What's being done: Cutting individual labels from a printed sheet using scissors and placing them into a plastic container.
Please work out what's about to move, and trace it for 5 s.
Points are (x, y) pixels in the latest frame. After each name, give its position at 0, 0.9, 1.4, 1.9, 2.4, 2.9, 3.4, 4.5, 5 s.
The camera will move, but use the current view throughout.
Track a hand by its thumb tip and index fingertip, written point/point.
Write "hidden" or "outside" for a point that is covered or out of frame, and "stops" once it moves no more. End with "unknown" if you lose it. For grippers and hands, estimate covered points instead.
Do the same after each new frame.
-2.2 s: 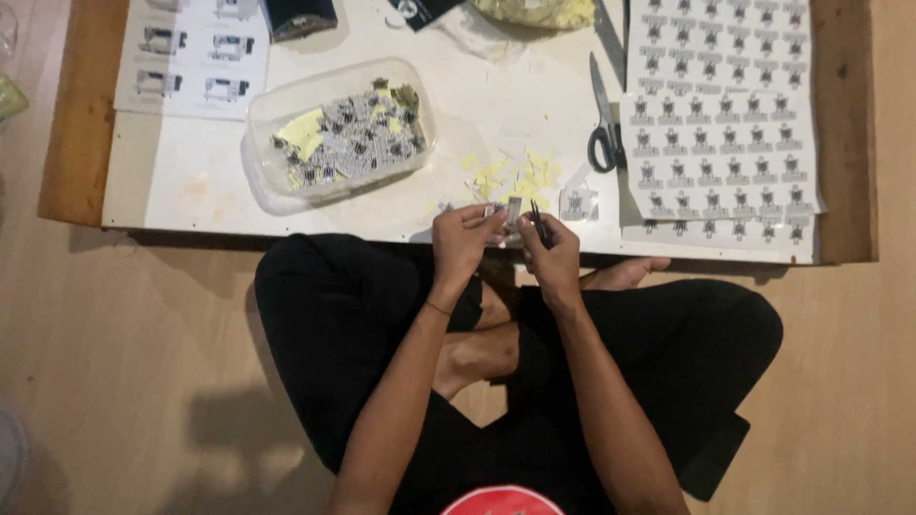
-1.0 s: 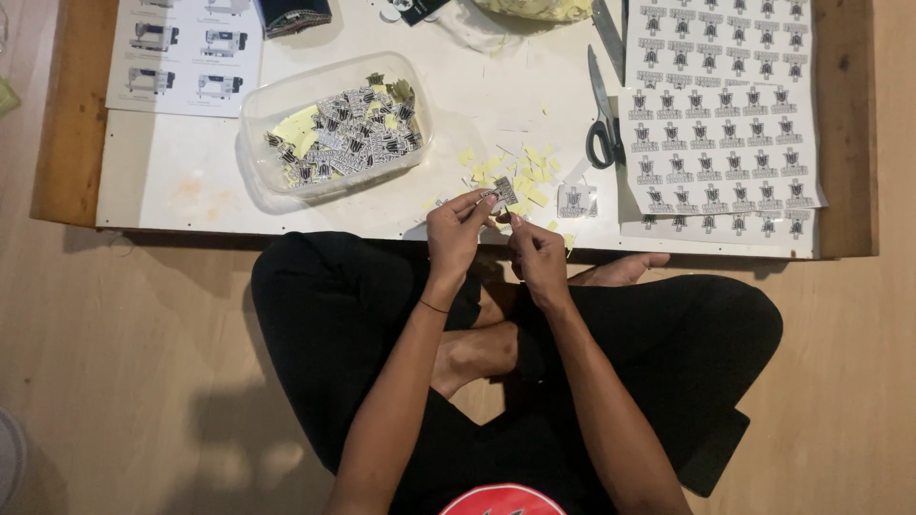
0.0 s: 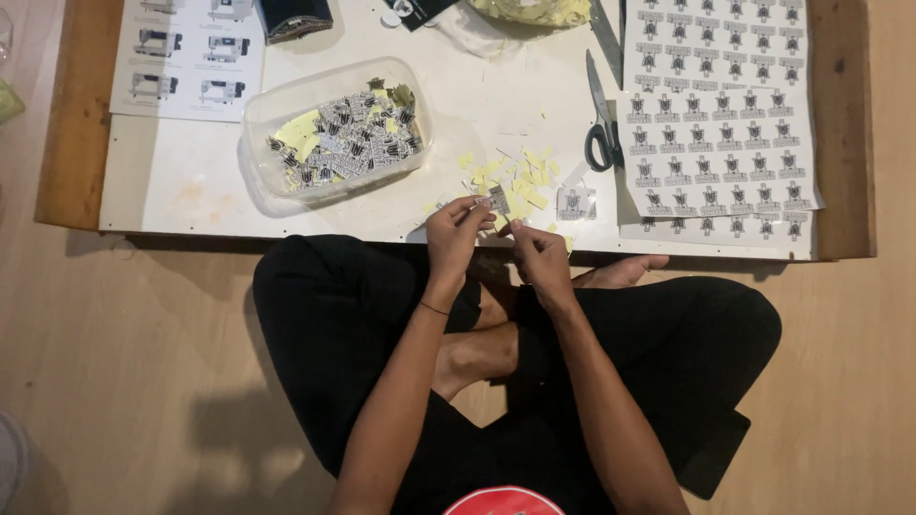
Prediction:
small printed label: (497, 200) (495, 225) (496, 229) (503, 231) (504, 232) (504, 236) (489, 219) stops
small black thread snips: (510, 230) (533, 221) (522, 233) (516, 221) (516, 222) (542, 226) (521, 225) (514, 227) (520, 220)
left hand: (486, 203)/(487, 199) (504, 206)/(500, 215) (503, 205)/(497, 200) (508, 210)/(506, 206) (508, 210)/(503, 206) (511, 227)/(512, 220) (498, 209)/(495, 201) (497, 206)/(494, 199) (491, 204)/(490, 200)
right hand: (516, 223)/(503, 236) (514, 222)/(513, 226) (509, 226)/(505, 233) (525, 217)/(513, 256) (523, 214)/(508, 248) (521, 219)/(521, 221) (529, 212)/(509, 231) (522, 218)/(510, 249) (527, 213)/(506, 222)

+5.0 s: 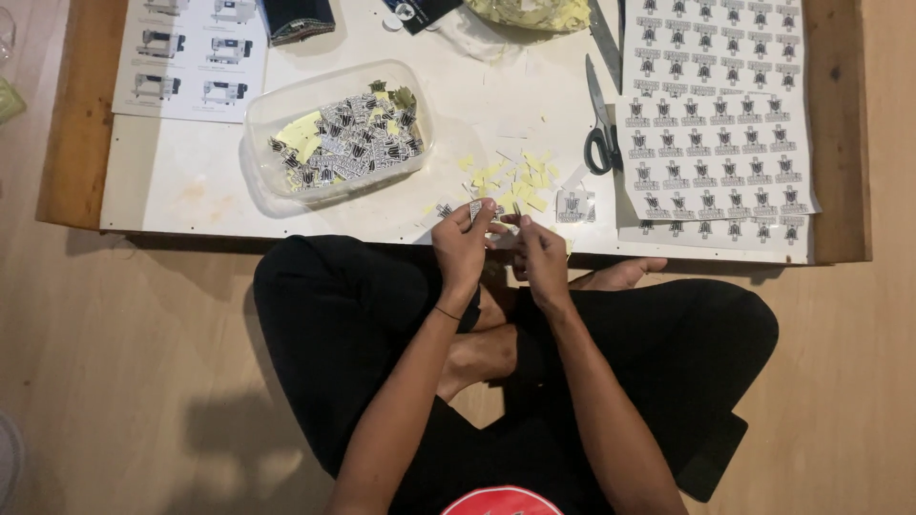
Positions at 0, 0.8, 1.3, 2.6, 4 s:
small printed label: (490, 222) (494, 220) (494, 220) (512, 223) (497, 204)
small black thread snips: (520, 222) (508, 231) (540, 220) (521, 224) (545, 232)
left hand: (491, 206)/(489, 203) (494, 208)/(489, 202) (499, 209)/(496, 203) (510, 212)/(501, 204) (498, 216)/(494, 203)
right hand: (526, 215)/(505, 224) (516, 220)/(500, 257) (528, 217)/(523, 215) (532, 212)/(513, 247) (532, 208)/(515, 213)

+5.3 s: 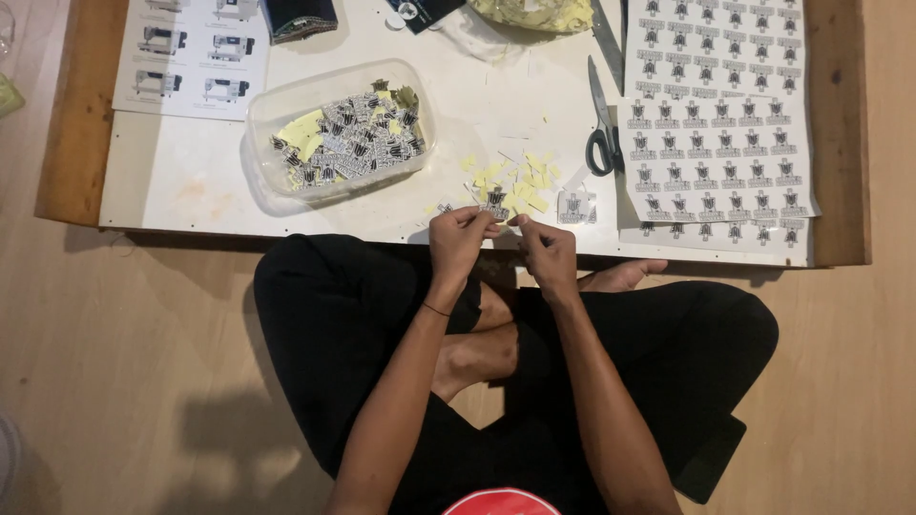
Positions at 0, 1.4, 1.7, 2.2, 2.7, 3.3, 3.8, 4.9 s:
small printed label: (494, 205) (501, 200) (505, 202) (508, 204) (505, 203) (510, 209) (506, 202) (504, 186)
small black thread snips: (532, 235) (500, 240) (501, 241) (501, 242) (501, 241) (503, 240) stops
left hand: (490, 217)/(491, 213) (494, 207)/(489, 200) (501, 208)/(495, 200) (502, 208)/(497, 201) (502, 209)/(496, 200) (501, 211)/(499, 203) (501, 206)/(497, 203) (491, 205)/(503, 191)
right hand: (522, 217)/(510, 235) (505, 228)/(488, 233) (504, 223)/(490, 248) (502, 224)/(493, 257) (504, 226)/(491, 253) (504, 226)/(494, 249) (507, 227)/(493, 233) (510, 222)/(491, 222)

